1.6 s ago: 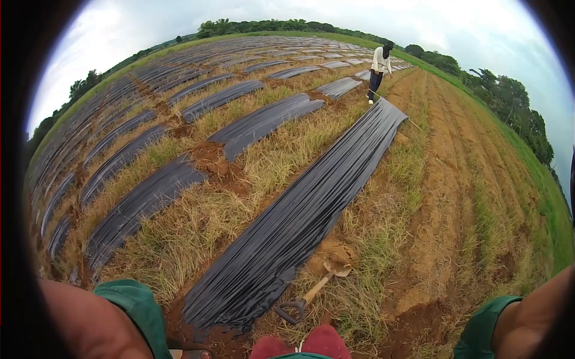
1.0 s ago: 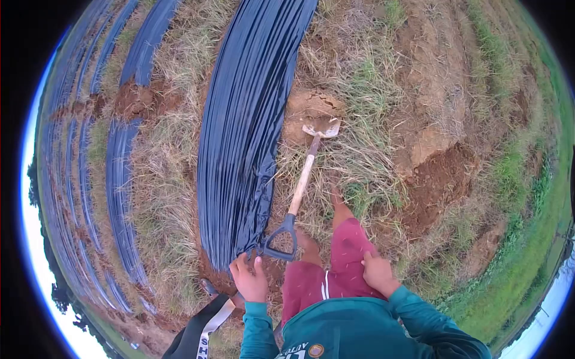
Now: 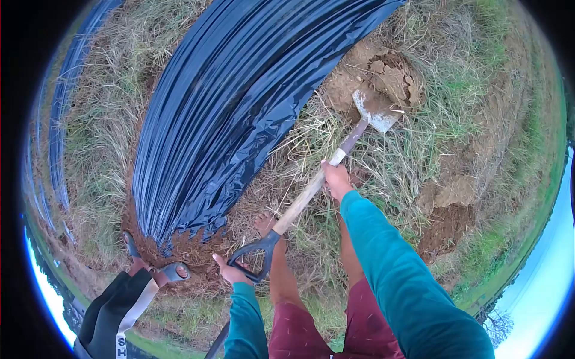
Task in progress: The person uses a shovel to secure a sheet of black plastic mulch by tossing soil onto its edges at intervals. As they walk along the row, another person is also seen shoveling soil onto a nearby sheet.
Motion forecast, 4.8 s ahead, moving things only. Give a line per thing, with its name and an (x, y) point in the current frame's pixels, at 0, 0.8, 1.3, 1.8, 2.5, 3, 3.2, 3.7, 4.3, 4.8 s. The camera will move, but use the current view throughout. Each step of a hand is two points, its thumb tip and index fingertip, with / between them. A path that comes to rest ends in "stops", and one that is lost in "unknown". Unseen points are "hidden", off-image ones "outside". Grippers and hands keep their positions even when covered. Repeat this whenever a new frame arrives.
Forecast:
shovel with wooden shaft and black D-grip: (319, 181) (329, 237) (325, 264) (285, 270) (367, 286) (377, 261) (375, 231) (410, 139) (420, 157) (440, 128)
left hand: (214, 259)/(233, 263) (233, 317)/(240, 317) (302, 358)/(309, 356) outside/(342, 358) outside outside outside (444, 240)/(440, 254) (435, 323)/(436, 331) unknown
right hand: (323, 158)/(324, 163) (314, 225)/(317, 228) (260, 314)/(266, 308) (243, 331)/(237, 320) (369, 281)/(371, 285) (396, 245)/(394, 248) (402, 211)/(398, 215) (435, 116)/(437, 123) (441, 152)/(436, 153) (486, 117)/(484, 122)

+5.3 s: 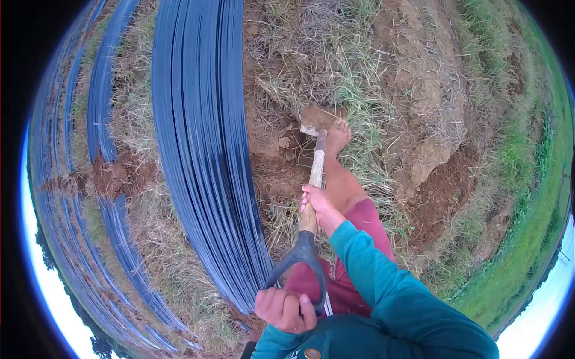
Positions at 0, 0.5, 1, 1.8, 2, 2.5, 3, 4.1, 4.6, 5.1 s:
shovel with wooden shaft and black D-grip: (314, 190) (312, 168) (316, 189) (309, 186) (317, 182) (325, 158) (319, 129) (312, 265) (303, 264) (294, 261)
left hand: (300, 293)/(295, 300) (297, 250)/(295, 258) (284, 257)/(283, 256) (268, 264)/(287, 264) (292, 264)/(304, 266) (311, 240)/(318, 241) (290, 206)/(302, 204) (333, 331)/(338, 332) (284, 350)/(294, 355) (263, 342)/(275, 347)
right hand: (303, 186)/(303, 191) (304, 172)/(306, 176) (302, 203)/(302, 207) (305, 187)/(318, 182) (312, 176)/(319, 175) (321, 146)/(325, 145) (317, 110)/(319, 110) (292, 264)/(298, 253) (305, 231)/(307, 233) (295, 229)/(297, 229)

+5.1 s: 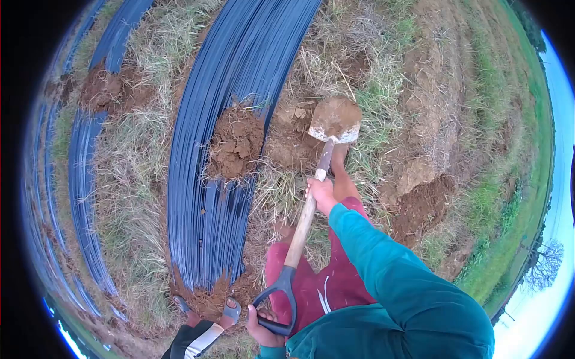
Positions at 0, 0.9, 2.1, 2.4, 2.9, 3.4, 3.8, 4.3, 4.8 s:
shovel with wooden shaft and black D-grip: (311, 205) (358, 134) (325, 150) (336, 149) (314, 160) (306, 215) (304, 217) (403, 162) (457, 127)
left hand: (247, 307)/(262, 317) (343, 140)/(370, 153) (281, 188)/(283, 197) (303, 190)/(307, 197) (267, 207)/(271, 215) (274, 295)/(282, 301) (261, 303)/(273, 312) (300, 259)/(312, 270) (393, 154)/(392, 188)
right hand: (309, 180)/(311, 181) (340, 137)/(339, 139) (323, 143)/(323, 145) (330, 144)/(332, 145) (324, 142)/(325, 143) (298, 201)/(304, 196) (301, 187)/(305, 188) (408, 123)/(412, 127) (447, 107)/(454, 112)

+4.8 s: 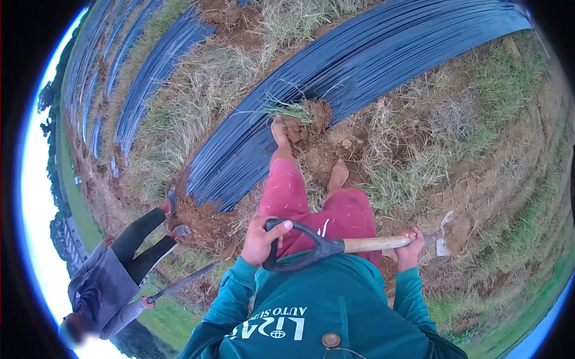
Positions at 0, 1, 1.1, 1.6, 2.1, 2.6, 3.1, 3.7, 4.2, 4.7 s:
shovel with wooden shaft and black D-grip: (379, 243) (391, 221) (393, 223) (373, 176) (351, 172) (364, 159) (362, 156) (353, 169) (370, 164) (368, 159)
left hand: (289, 225)/(287, 234) (279, 167)/(277, 181) (281, 159)/(277, 175) (265, 179)/(266, 200) (290, 186)/(293, 201) (312, 163)/(317, 178) (315, 162)/(316, 175) (296, 191)/(306, 199) (318, 192)/(324, 196) (312, 181)/(317, 184)
right hand: (416, 228)/(416, 234) (432, 216)/(430, 221) (432, 218)/(430, 223) (381, 164)/(381, 165) (350, 161)/(350, 163) (360, 154)/(359, 155) (357, 157)/(358, 159) (353, 166)/(353, 167) (372, 157)/(372, 158) (374, 148)/(373, 150)

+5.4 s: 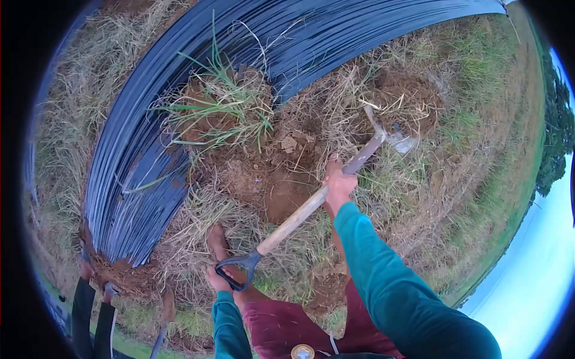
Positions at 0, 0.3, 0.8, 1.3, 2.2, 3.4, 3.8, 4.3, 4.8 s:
shovel with wooden shaft and black D-grip: (317, 199) (268, 251) (226, 279) outside hidden hidden hidden (522, 342) outside
left hand: (211, 265)/(220, 270) (210, 318)/(217, 325) (191, 325)/(198, 335) outside unknown
right hand: (335, 165)/(334, 171) (264, 221)/(279, 212) (209, 249)/(222, 244) (481, 264)/(482, 272) (549, 199)/(549, 208) (553, 216)/(554, 223) (550, 198)/(552, 208) (565, 191)/(565, 202) (542, 220)/(544, 230)

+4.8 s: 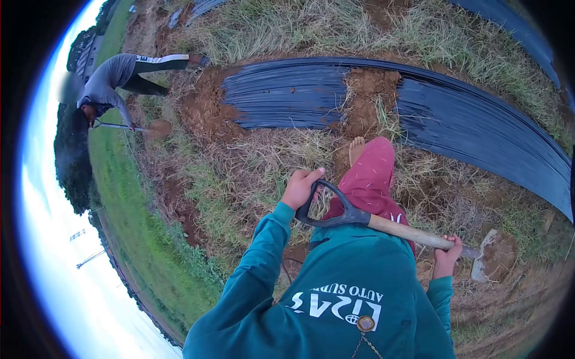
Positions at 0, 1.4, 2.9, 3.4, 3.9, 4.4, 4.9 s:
shovel with wooden shaft and black D-grip: (406, 232) (217, 172) (158, 176) (149, 172) (152, 152) (157, 151) (182, 152)
left hand: (322, 168)/(321, 185) (197, 228)/(204, 233) (145, 207)/(148, 210) (131, 198)/(133, 200) (133, 175)/(135, 177) (141, 173)/(143, 176) (177, 192)/(178, 191)
right hand: (456, 235)/(455, 240) (232, 121)/(234, 123) (172, 165)/(173, 163) (165, 161)/(165, 162) (170, 144)/(169, 144) (171, 149)/(173, 149) (187, 156)/(192, 155)

